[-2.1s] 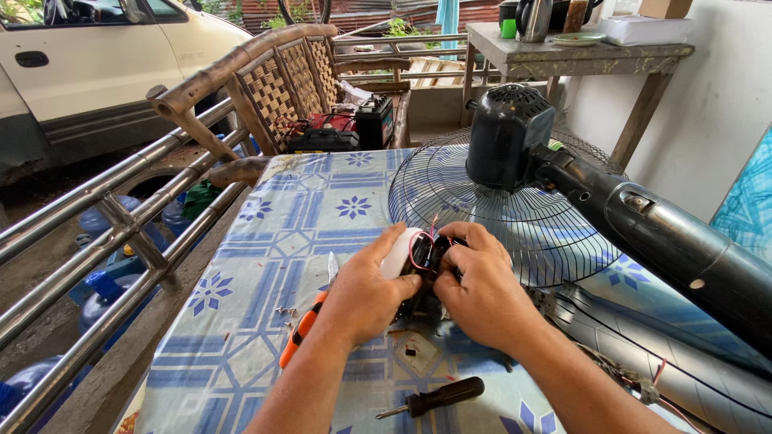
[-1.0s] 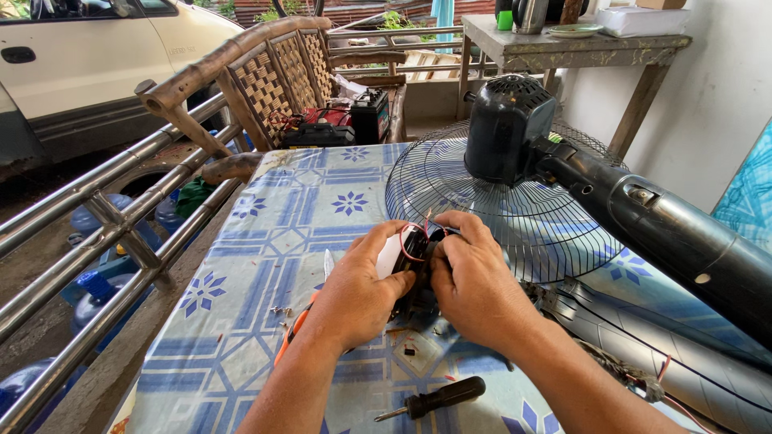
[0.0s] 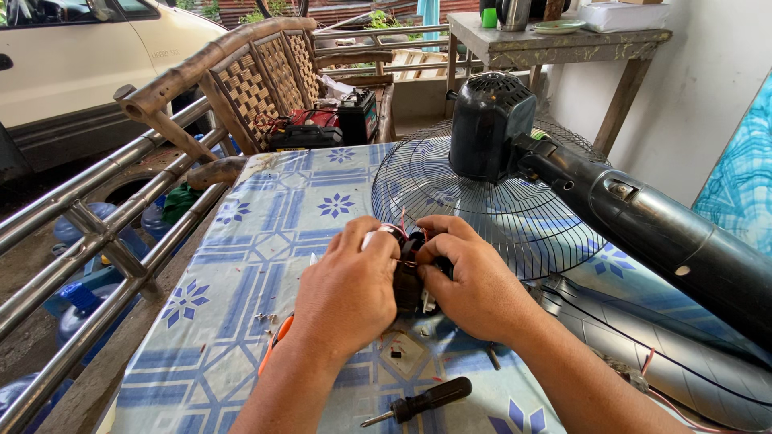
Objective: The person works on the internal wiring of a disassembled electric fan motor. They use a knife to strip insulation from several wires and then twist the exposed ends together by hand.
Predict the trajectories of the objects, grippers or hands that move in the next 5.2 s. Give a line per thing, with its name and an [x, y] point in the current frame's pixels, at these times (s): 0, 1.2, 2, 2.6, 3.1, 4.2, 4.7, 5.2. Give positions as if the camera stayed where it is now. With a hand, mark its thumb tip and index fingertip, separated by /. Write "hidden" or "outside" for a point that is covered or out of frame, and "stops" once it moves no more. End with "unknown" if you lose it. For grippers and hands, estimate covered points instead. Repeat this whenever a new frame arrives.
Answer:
left hand: [388, 262]/[391, 253] [386, 268]/[388, 260] [389, 265]/[393, 260] [398, 267]/[389, 221] [398, 273]/[390, 220] [409, 295]/[389, 217] [407, 290]/[397, 222] [404, 283]/[399, 233]
right hand: [423, 271]/[422, 265] [396, 307]/[408, 256] [406, 274]/[404, 259] [424, 282]/[425, 270] [425, 282]/[430, 273] [420, 280]/[424, 267] [420, 281]/[429, 282] [423, 296]/[420, 287]

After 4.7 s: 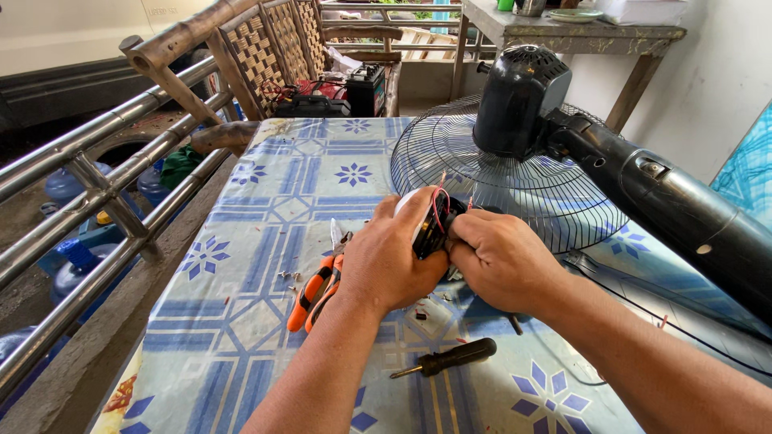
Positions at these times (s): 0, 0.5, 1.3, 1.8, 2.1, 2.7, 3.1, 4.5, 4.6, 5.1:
left hand: [440, 254]/[433, 186] [437, 246]/[435, 197] [431, 255]/[433, 190] [430, 257]/[433, 189] [428, 256]/[432, 192] [428, 253]/[437, 193] [420, 243]/[426, 184] [428, 241]/[414, 183] [437, 247]/[416, 181] [427, 244]/[416, 184]
right hand: [453, 246]/[461, 247] [455, 260]/[452, 251] [453, 224]/[456, 225] [445, 236]/[441, 226] [441, 238]/[438, 226] [445, 229]/[443, 220] [452, 232]/[448, 221] [440, 234]/[447, 232] [444, 232]/[444, 225] [443, 254]/[447, 248]

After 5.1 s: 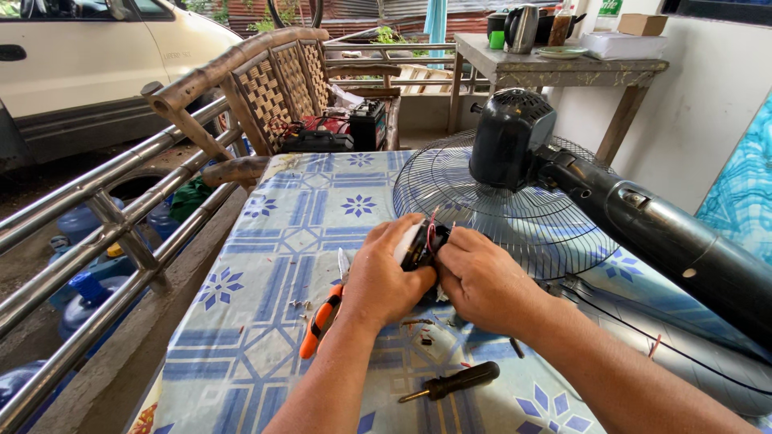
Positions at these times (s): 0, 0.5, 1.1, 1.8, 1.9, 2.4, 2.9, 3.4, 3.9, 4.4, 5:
small black fan motor assembly with white cover and red wires: [429, 251] [436, 252] [444, 256] [427, 256] [424, 253] [422, 252] [428, 260] [428, 262] [434, 260] [433, 262] [438, 265]
left hand: [427, 269]/[416, 214] [443, 269]/[412, 210] [439, 253]/[434, 250] [411, 261]/[408, 256] [406, 260]/[403, 256] [395, 229]/[383, 231] [399, 240]/[392, 239] [406, 249]/[403, 254] [425, 231]/[419, 229] [427, 234]/[424, 226] [437, 232]/[434, 228]
right hand: [442, 279]/[446, 273] [463, 256]/[465, 266] [457, 277]/[449, 251] [433, 285]/[439, 231] [430, 276]/[439, 222] [438, 294]/[448, 232] [439, 299]/[451, 237] [436, 299]/[449, 241] [428, 297]/[454, 244] [431, 303]/[452, 243] [430, 306]/[449, 244]

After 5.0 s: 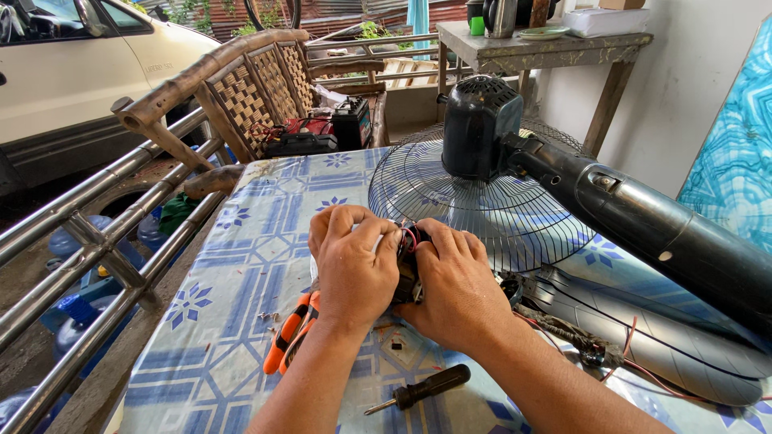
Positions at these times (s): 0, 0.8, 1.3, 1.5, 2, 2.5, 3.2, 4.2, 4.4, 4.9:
small black fan motor assembly with white cover and red wires: [404, 268] [408, 266] [408, 275] [411, 280] [390, 279] [398, 268] [401, 268] [415, 254] [407, 269] [402, 269]
left hand: [398, 234]/[395, 231] [400, 241]/[400, 245] [406, 254]/[409, 243] [408, 256]/[409, 248] [364, 233]/[366, 234] [361, 237]/[369, 240] [370, 250]/[373, 255] [416, 308]/[426, 303] [386, 277]/[390, 279] [366, 269]/[371, 269]
right hand: [399, 310]/[416, 245] [411, 269]/[406, 246] [427, 258]/[419, 251] [434, 249]/[431, 240] [427, 267]/[424, 251] [393, 301]/[426, 273] [404, 305]/[416, 245] [410, 309]/[412, 234] [417, 303]/[409, 238] [417, 300]/[407, 239]

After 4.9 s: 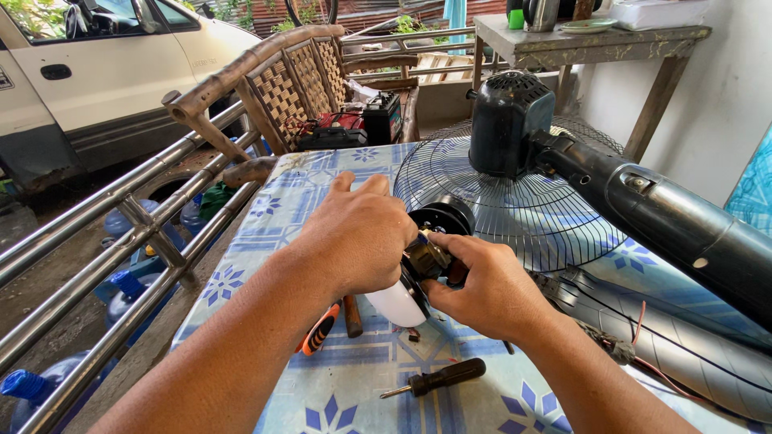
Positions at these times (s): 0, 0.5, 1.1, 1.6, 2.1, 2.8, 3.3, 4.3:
left hand: [386, 259]/[391, 259] [378, 246]/[389, 247] [382, 258]/[391, 251] [388, 252]/[400, 249] [387, 242]/[405, 240] [388, 240]/[402, 241] [406, 234]/[419, 230] [412, 261]/[409, 218]
right hand: [435, 291]/[428, 232] [432, 294]/[427, 231] [434, 294]/[429, 235] [426, 288]/[432, 241] [425, 284]/[431, 241] [421, 280]/[431, 235] [436, 246]/[428, 230] [436, 268]/[443, 256]

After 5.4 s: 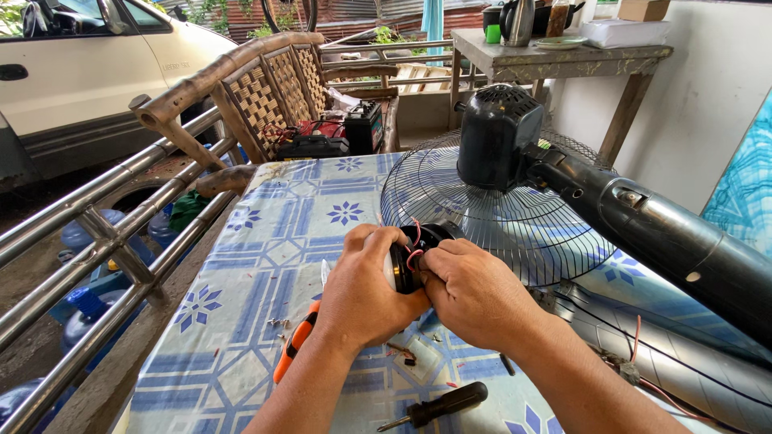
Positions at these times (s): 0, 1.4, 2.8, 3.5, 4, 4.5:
small black fan motor assembly with white cover and red wires: [413, 263] [409, 279] [404, 265] stops
left hand: [424, 295]/[402, 243] [411, 259]/[405, 259] [424, 304]/[391, 221] [410, 302]/[406, 243] [418, 296]/[400, 245] [414, 281]/[400, 249]
right hand: [427, 276]/[431, 282] [422, 280]/[418, 271] [418, 282]/[429, 284] [419, 288]/[426, 286] [424, 278]/[421, 267] [425, 273]/[423, 262]

